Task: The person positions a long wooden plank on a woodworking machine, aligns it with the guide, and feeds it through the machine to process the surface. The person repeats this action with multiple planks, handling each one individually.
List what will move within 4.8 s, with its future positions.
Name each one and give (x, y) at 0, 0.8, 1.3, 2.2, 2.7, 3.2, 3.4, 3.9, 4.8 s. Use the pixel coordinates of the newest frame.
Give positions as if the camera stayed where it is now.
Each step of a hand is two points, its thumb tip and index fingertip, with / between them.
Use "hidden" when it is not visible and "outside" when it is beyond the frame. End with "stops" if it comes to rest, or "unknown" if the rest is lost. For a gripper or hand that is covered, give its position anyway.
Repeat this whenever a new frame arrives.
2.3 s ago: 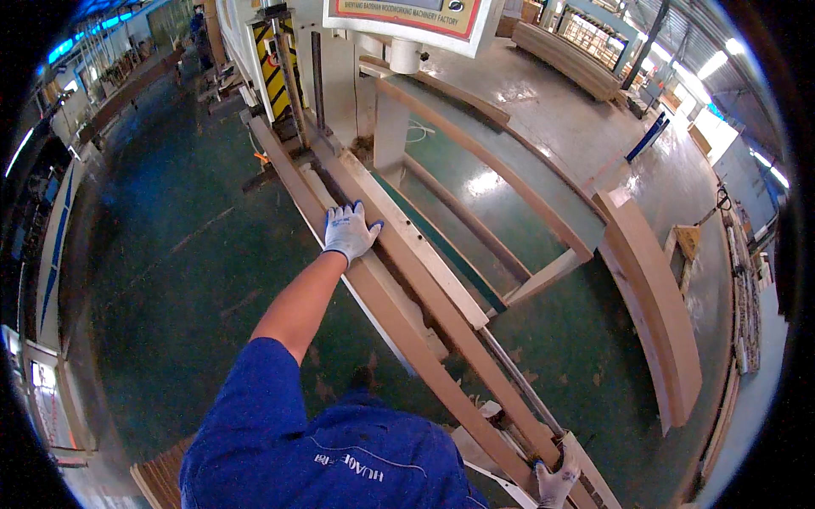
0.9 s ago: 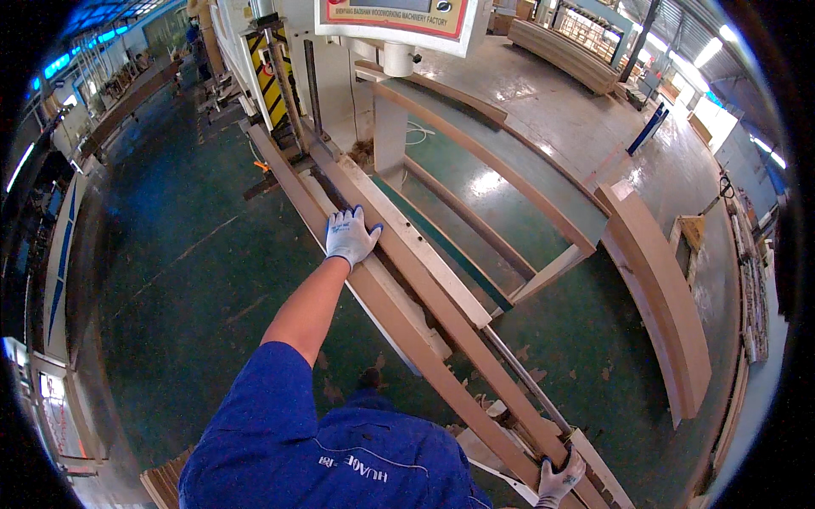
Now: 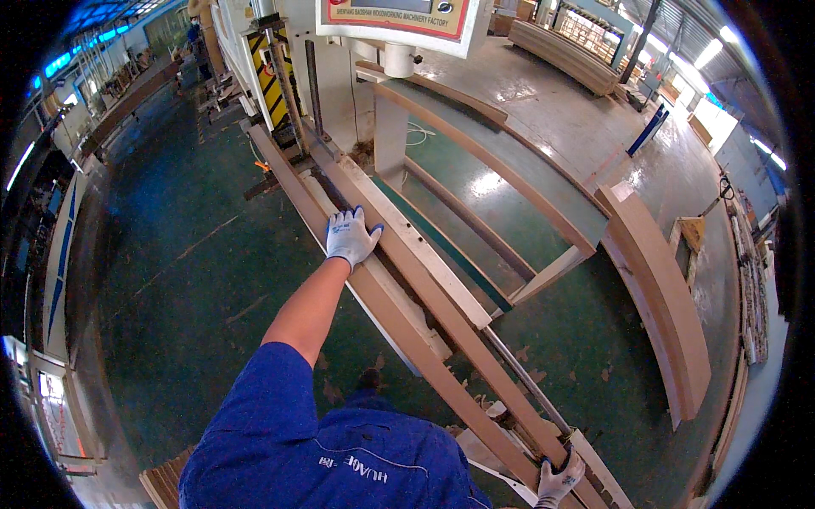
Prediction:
right hand: (547, 459)/(573, 448) (548, 458)/(573, 447) (547, 459)/(573, 448) (547, 461)/(573, 448) (550, 461)/(576, 446) (572, 484)/(590, 473) (560, 474)/(581, 460) (519, 428)/(545, 419) (540, 454)/(564, 441)

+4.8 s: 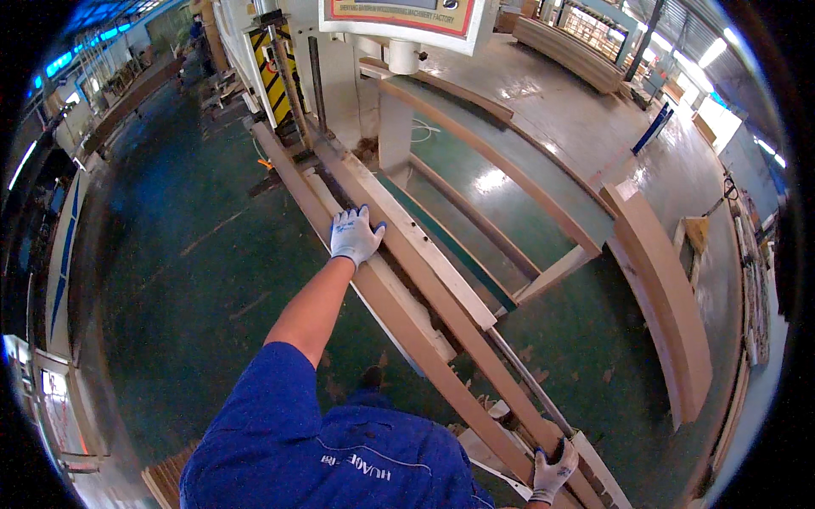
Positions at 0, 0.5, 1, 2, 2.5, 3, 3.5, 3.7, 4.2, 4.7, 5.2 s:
long brown wooden plank: (423, 281) (416, 272) (406, 259) (390, 236) (379, 224) (368, 209) (357, 196) (353, 188) (339, 172) (326, 154) (326, 154)

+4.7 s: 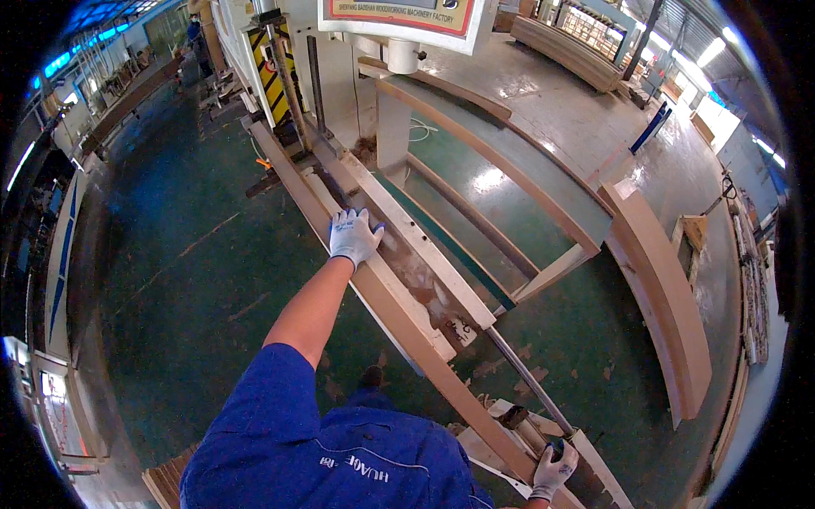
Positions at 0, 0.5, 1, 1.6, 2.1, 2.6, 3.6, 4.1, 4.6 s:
long brown wooden plank: (392, 318) (392, 318) (392, 318) (392, 318) (392, 318) (392, 318) (395, 303) (432, 298) (434, 291)
left hand: (382, 227)/(363, 213) (382, 232)/(364, 217) (382, 233)/(364, 217) (382, 232)/(365, 220) (382, 233)/(365, 219) (382, 233)/(365, 217) (350, 220)/(326, 201) (406, 242)/(380, 218) (400, 224)/(376, 201)
right hand: (550, 450)/(562, 445) (551, 449)/(562, 444) (551, 449)/(562, 444) (551, 449)/(563, 444) (551, 449)/(563, 444) (552, 449)/(563, 444) (553, 484)/(562, 474) (567, 500)/(575, 490) (560, 480)/(578, 465)

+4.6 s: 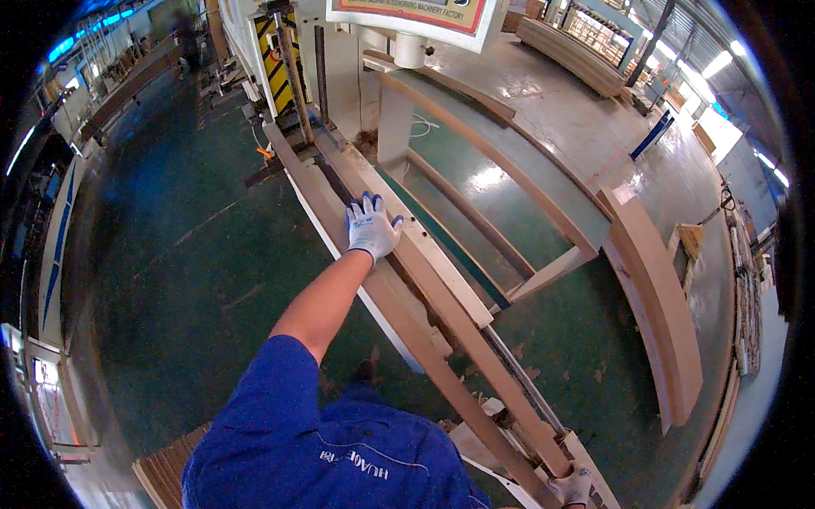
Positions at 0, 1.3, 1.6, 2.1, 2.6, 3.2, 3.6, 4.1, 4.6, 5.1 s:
right hand: (551, 479)/(569, 465) (537, 469)/(566, 456) stops

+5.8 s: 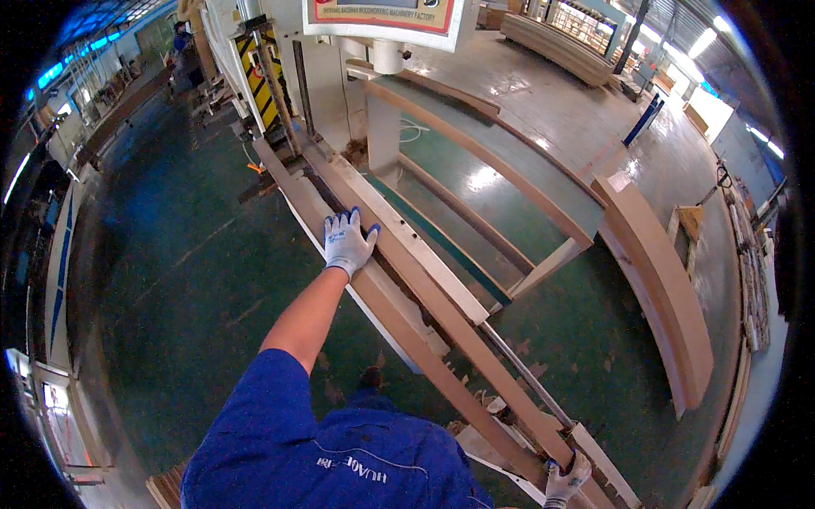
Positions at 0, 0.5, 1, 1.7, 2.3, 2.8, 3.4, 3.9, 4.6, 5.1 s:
long brown wooden plank: (423, 288) (419, 284) (412, 275) (409, 272) (404, 266) (392, 255) (382, 242) (376, 231) (361, 215) (349, 202)
right hand: (551, 461)/(578, 450) (517, 426)/(545, 412) (476, 372)/(506, 359) (525, 429)/(553, 412) (550, 445)/(567, 437) stops

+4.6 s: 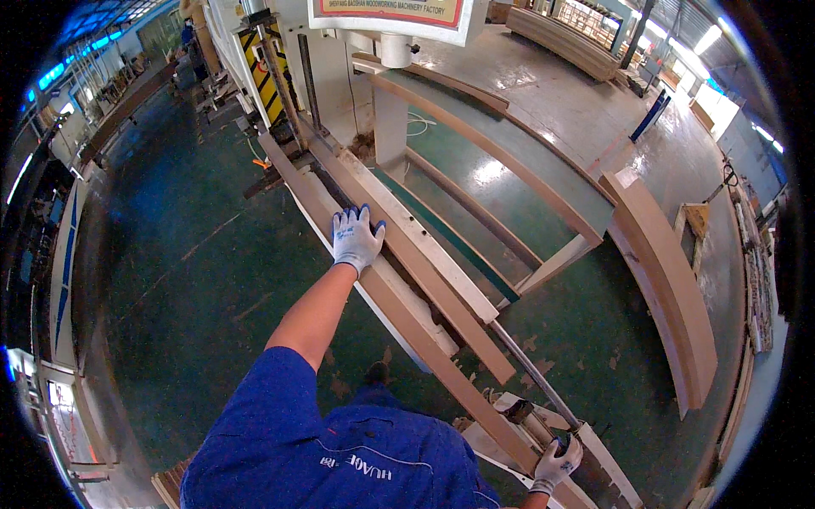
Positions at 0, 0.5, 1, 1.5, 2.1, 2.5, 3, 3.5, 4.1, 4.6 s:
long brown wooden plank: (371, 211) (358, 198) (348, 182) (336, 169) (325, 156) hidden hidden hidden hidden hidden
long brown wooden plank: (400, 319) (400, 319) (400, 319) (400, 319) (400, 319) (400, 314) (431, 319) (441, 293) (422, 276) (415, 278)
left hand: (382, 225)/(362, 206) (381, 225)/(362, 206) (382, 225)/(362, 206) (381, 225)/(361, 206) (382, 227)/(364, 213) (383, 227)/(366, 210) (390, 248)/(370, 225) (403, 222)/(382, 198) (374, 195)/(359, 174) (350, 214)/(343, 189)

